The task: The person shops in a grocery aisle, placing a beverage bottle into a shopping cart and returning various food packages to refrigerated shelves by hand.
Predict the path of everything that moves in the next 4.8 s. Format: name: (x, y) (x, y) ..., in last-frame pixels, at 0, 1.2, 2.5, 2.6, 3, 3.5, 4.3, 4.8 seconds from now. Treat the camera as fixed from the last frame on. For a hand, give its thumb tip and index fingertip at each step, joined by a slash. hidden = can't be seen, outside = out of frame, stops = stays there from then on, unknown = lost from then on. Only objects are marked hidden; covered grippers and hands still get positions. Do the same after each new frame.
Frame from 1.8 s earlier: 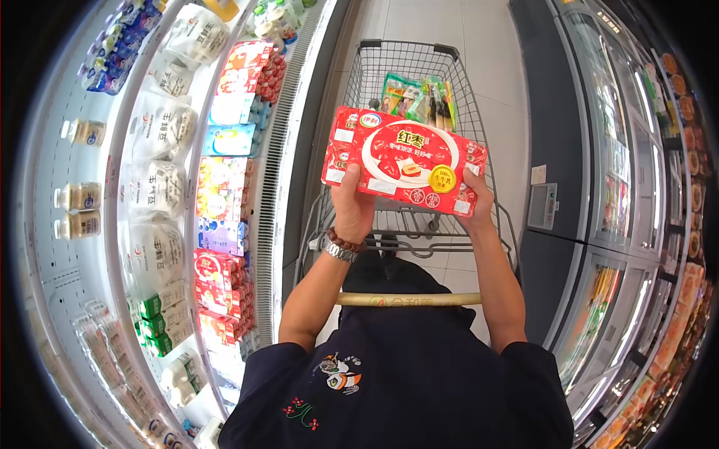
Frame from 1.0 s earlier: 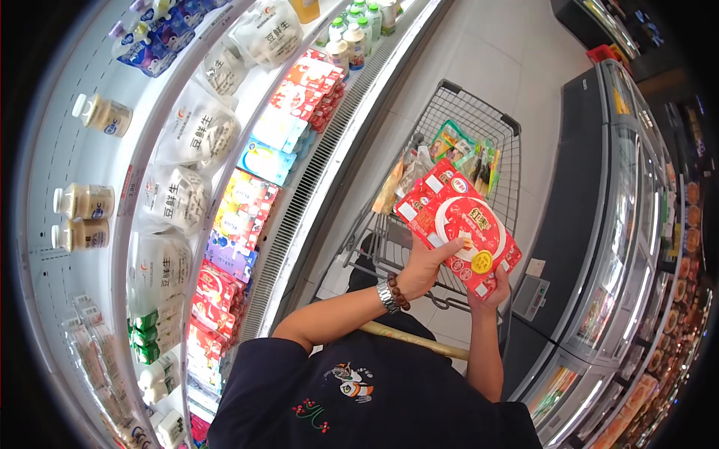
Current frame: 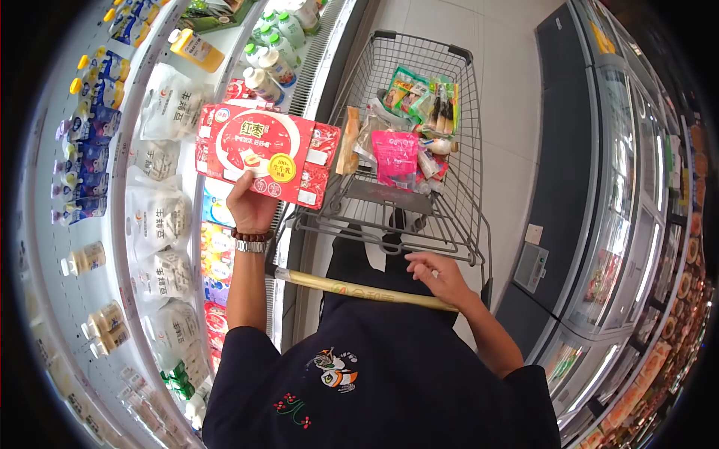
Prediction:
red yogurt multipack with yellow sticker: (266, 153) (230, 149) stops
cream drink bottle with blue label and white cap: (264, 85) (264, 85) (264, 85) (264, 85) (264, 85) (264, 85) (264, 85) (267, 101)
gray wire shopping cart with yellow handle: (404, 157) (432, 154) (430, 155) (431, 154) (415, 152) (411, 149) (418, 109) (418, 109)
left hand: (248, 172)/(258, 148) (211, 159)/(211, 162) (215, 160)/(221, 157) (215, 159)/(221, 159) (261, 199)/(272, 196) (313, 226)/(307, 217) (278, 111)/(279, 113) (260, 113)/(265, 113)
right hand: (417, 268)/(411, 257) (418, 257)/(422, 258) (414, 262)/(416, 259) (411, 261)/(417, 260) (434, 269)/(438, 268) (456, 261)/(465, 268) (326, 100)/(330, 94) (265, 100)/(264, 89)

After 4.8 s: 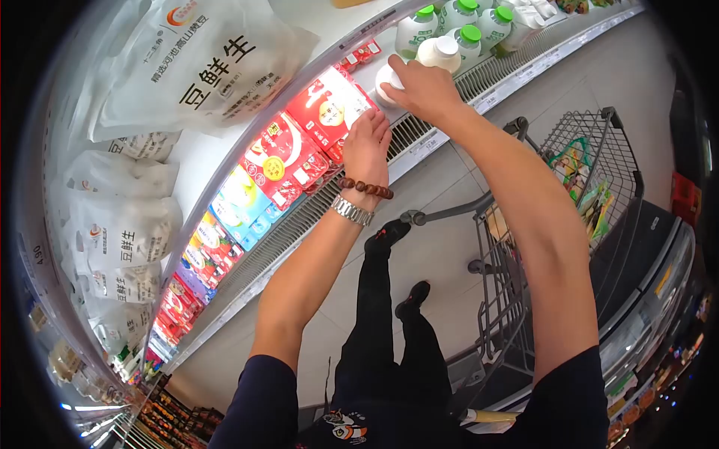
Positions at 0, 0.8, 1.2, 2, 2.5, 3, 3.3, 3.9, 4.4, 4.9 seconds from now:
red yogurt multipack: (359, 54) (359, 54) (364, 42) (382, 33) (384, 50) (335, 128) (337, 127) (332, 119) stops
cream drink bottle with blue label and white cap: (390, 86) (478, 228) (476, 219) (468, 224) (464, 227) (464, 226) (463, 208) (415, 112) (596, 273) (598, 398)
left hand: (365, 117)/(373, 112) (364, 47)/(372, 53) (352, 38)/(364, 42) (343, 27)/(354, 23) (369, 49)/(349, 49) (339, 157)/(327, 150) (341, 157)/(353, 151) (403, 226)/(398, 210) (572, 370)/(601, 297) outside
right hand: (387, 90)/(398, 66) (488, 244)/(501, 235) (485, 241)/(498, 232) (479, 247)/(489, 235) (474, 252)/(484, 240) (472, 253)/(482, 240) (471, 230)/(483, 214) (418, 125)/(423, 106) unknown

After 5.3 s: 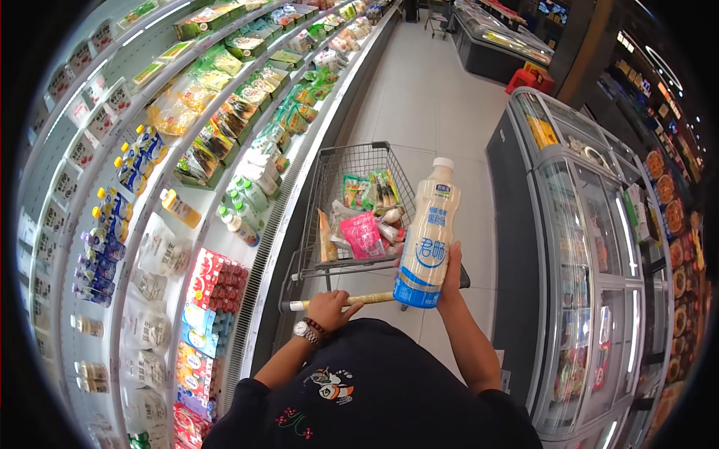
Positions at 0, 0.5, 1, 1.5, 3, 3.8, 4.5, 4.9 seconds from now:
cream drink bottle with blue label and white cap: (429, 236) (392, 231) (334, 252) (317, 268) (332, 246) (325, 252) (320, 245) (307, 245)
gray wire shopping cart with yellow handle: (359, 224) (358, 232) (339, 241) (324, 249) (313, 250) stops
left hand: (359, 305)/(346, 302) (336, 313)/(318, 313) (292, 318)/(273, 315) (274, 328)/(259, 324) (314, 251)/(319, 242) (307, 256)/(311, 247) (318, 264)/(315, 243) (297, 246)/(317, 245)
right hand: (457, 242)/(408, 237) (412, 238)/(375, 234) (346, 257)/(321, 254) (325, 275)/(308, 269) (348, 241)/(329, 243) (342, 247)/(319, 248) (333, 255)/(323, 245) (326, 253)/(324, 238)

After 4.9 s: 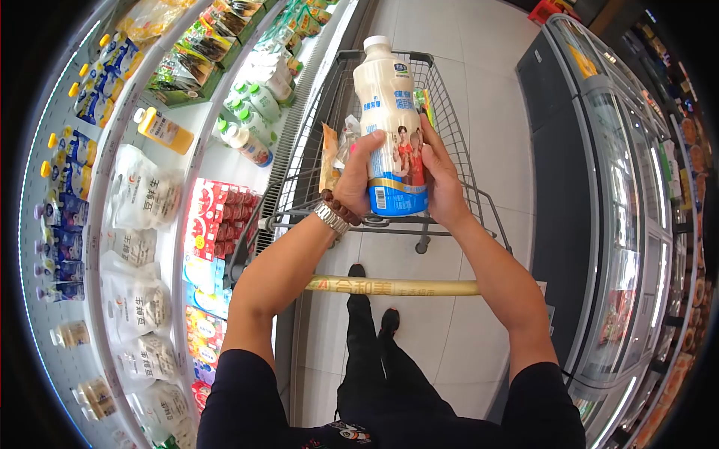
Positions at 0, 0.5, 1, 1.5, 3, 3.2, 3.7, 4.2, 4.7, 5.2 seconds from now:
cream drink bottle with blue label and white cap: (391, 129) (401, 134) (405, 135) (417, 124) (405, 193) (398, 172) (418, 174) stops
left hand: (377, 130)/(401, 132) (375, 122)/(406, 131) (387, 129)/(409, 139) (444, 304)/(466, 258) (386, 147)/(404, 144) (364, 151)/(379, 131) (329, 149)/(375, 131) (329, 153)/(366, 133) (326, 152)/(361, 132) (322, 151)/(364, 134)
right hand: (436, 139)/(417, 120) (423, 149)/(400, 147) (417, 151)/(405, 147) (408, 172)/(403, 154) (437, 199)/(416, 198) (482, 165)/(443, 163) (486, 182)/(473, 166) stops

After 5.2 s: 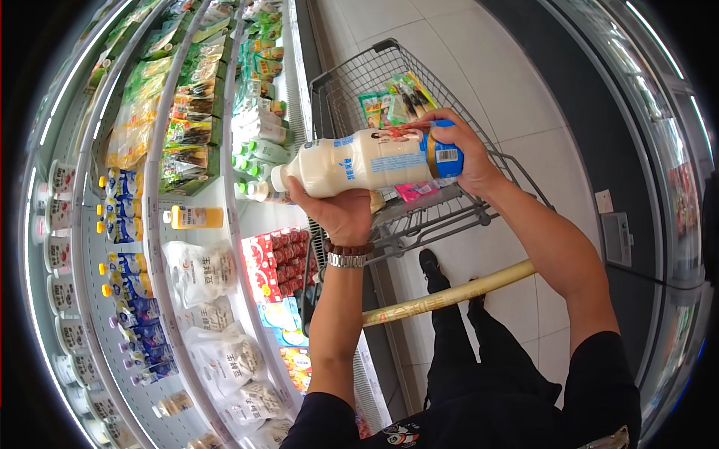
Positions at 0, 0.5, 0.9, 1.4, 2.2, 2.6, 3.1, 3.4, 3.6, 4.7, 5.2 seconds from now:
cream drink bottle with blue label and white cap: (371, 158) (371, 158) (366, 168) (346, 299) (365, 276) (358, 268) (374, 256) (378, 244) (377, 241) (341, 190) (410, 137)
gray wire shopping cart with yellow handle: (402, 156) (402, 156) (402, 156) (402, 156) (402, 156) (402, 156) (402, 156) (386, 154) (381, 149) (374, 120) (391, 103)
left hand: (284, 182)/(318, 147) (284, 182)/(317, 146) (277, 189)/(309, 151) (189, 274)/(230, 218) (215, 283)/(255, 230) (240, 282)/(273, 236) (390, 324)/(369, 296) (420, 313)/(383, 314) (417, 304)/(380, 307) (396, 258)/(361, 257) (425, 232)/(388, 233)
right hand: (438, 130)/(423, 119) (438, 130)/(424, 122) (445, 141)/(433, 126) (548, 272)/(502, 198) (528, 191)/(471, 156) (483, 234)/(466, 158) (480, 223)/(476, 170) (491, 210)/(482, 148) (493, 205)/(482, 143) (454, 139)/(450, 90) (548, 102)/(526, 61)

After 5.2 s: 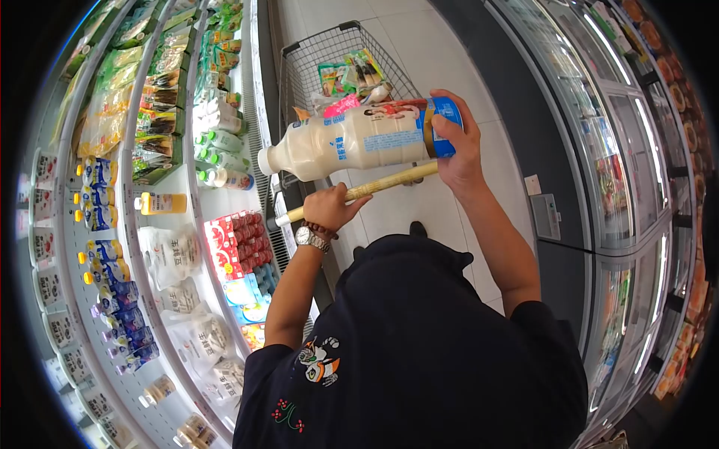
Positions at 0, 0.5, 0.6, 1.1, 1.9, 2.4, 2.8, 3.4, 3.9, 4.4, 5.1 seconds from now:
cream drink bottle with blue label and white cap: (363, 137) (404, 120) (403, 117) (353, 105) (359, 104) (363, 96) (355, 100) (350, 103) (353, 110) (360, 120) (360, 120)
gray wire shopping cart with yellow handle: (343, 104) (358, 95) (358, 94) (340, 92) (348, 84) stops
left hand: (368, 199)/(341, 201) (377, 191)/(349, 193) (377, 189)/(349, 191) (362, 188)/(340, 187) (290, 124)/(315, 109) (289, 110)/(316, 96) (281, 112)/(309, 99) (273, 115)/(302, 101) (292, 118)/(312, 107) (303, 125)/(324, 117) (302, 128)/(319, 120)
right hand: (437, 120)/(433, 94) (474, 102)/(465, 81) (472, 101)/(463, 80) (423, 85)/(421, 65) (414, 80)/(412, 67) (418, 75)/(416, 64) (410, 79)/(410, 67) (408, 80)/(404, 70) (405, 93)/(403, 80) (408, 104)/(402, 91) (408, 103)/(402, 89)

